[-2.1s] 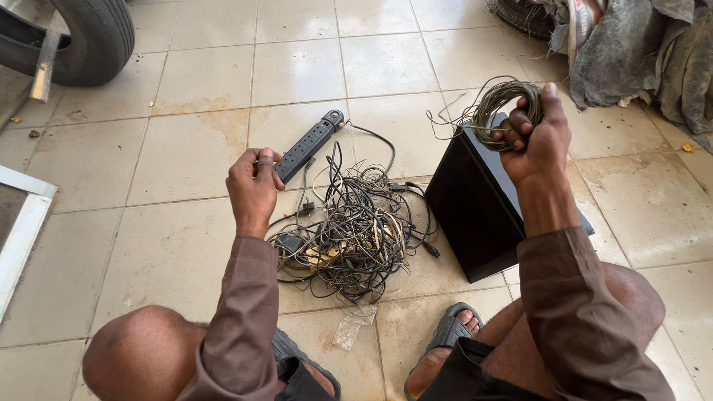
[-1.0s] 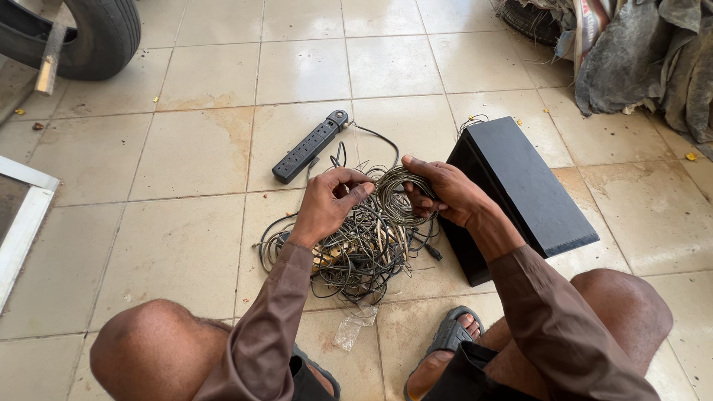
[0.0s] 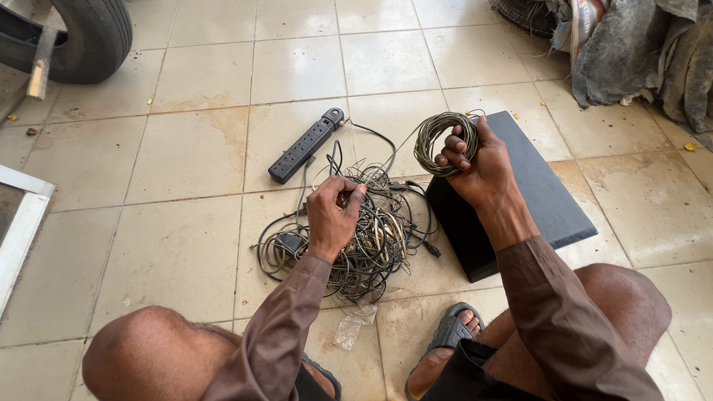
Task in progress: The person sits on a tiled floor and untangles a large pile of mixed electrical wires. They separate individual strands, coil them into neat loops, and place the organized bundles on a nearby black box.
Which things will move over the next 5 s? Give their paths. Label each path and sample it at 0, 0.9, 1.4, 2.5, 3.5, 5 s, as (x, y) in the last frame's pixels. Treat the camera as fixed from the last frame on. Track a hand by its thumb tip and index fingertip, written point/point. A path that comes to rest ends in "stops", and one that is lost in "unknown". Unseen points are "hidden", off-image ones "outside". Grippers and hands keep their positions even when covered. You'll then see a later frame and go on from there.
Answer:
coil of thin olive-grey wire: (446, 144) (467, 134) (396, 167) (381, 189) (380, 192) (382, 207)
left hand: (362, 186)/(356, 195) (420, 238)/(413, 237) (385, 201)/(379, 203) (371, 188)/(369, 190) (374, 192)/(365, 197) (368, 218)/(362, 208)
right hand: (484, 118)/(459, 131) (526, 121)/(465, 123) (393, 190)/(397, 179) (399, 158)/(394, 188) (395, 161)/(389, 191) (373, 219)/(382, 218)

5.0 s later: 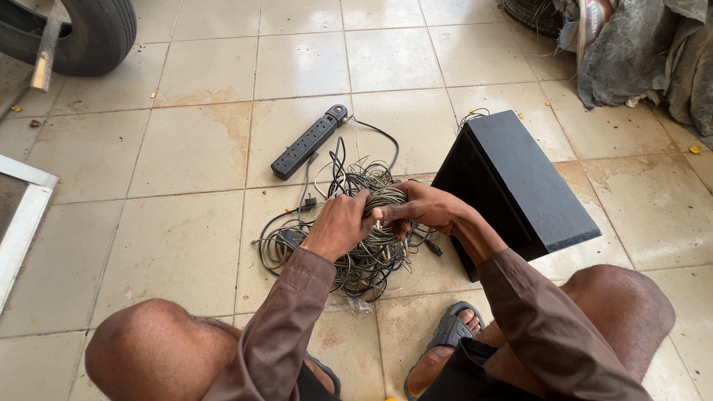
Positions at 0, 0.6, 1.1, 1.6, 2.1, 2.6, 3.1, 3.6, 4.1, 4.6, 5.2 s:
coil of thin olive-grey wire: (384, 205) (378, 194) (382, 198) (387, 197) (440, 147) (456, 142) (394, 171) (366, 190) (392, 182) (407, 171) (426, 158)
left hand: (371, 216)/(365, 206) (367, 199)/(360, 188) (381, 200)/(368, 192) (344, 171)/(339, 179) (374, 195)/(367, 192) (418, 226)/(415, 223) (405, 206)/(401, 201) (317, 161)/(310, 164) (347, 172)/(345, 175) (375, 191)/(380, 176) (400, 222)/(399, 218)
right hand: (377, 217)/(385, 216) (376, 194)/(381, 205) (406, 155)/(400, 199) (401, 159)/(403, 189) (492, 126)/(452, 142) (522, 128)/(459, 137) (421, 169)/(394, 183) (370, 186)/(376, 214) (415, 148)/(408, 183) (435, 142)/(424, 170) (475, 140)/(427, 154)

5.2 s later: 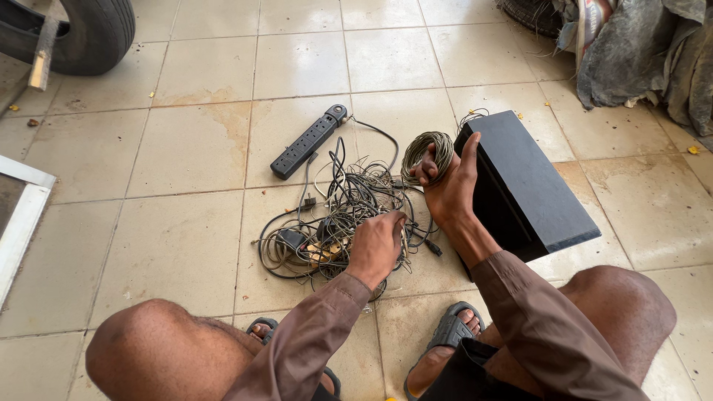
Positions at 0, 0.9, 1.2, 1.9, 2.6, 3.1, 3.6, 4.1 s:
coil of thin olive-grey wire: (429, 158) (377, 190) (381, 191) (402, 185) (404, 188) (408, 188) (405, 178) (393, 188)
left hand: (403, 222)/(402, 219) (366, 186)/(359, 183) (352, 173)/(349, 174) (367, 182)/(368, 176) (370, 193)/(370, 185) (377, 193)/(372, 175) (379, 181)/(373, 176) (367, 184)/(359, 189)
right hand: (479, 141)/(430, 155) (377, 181)/(373, 206) (395, 167)/(392, 201) (426, 149)/(419, 185) (429, 151)/(425, 187) (433, 149)/(432, 186) (431, 146)/(419, 178) (419, 153)/(412, 185)

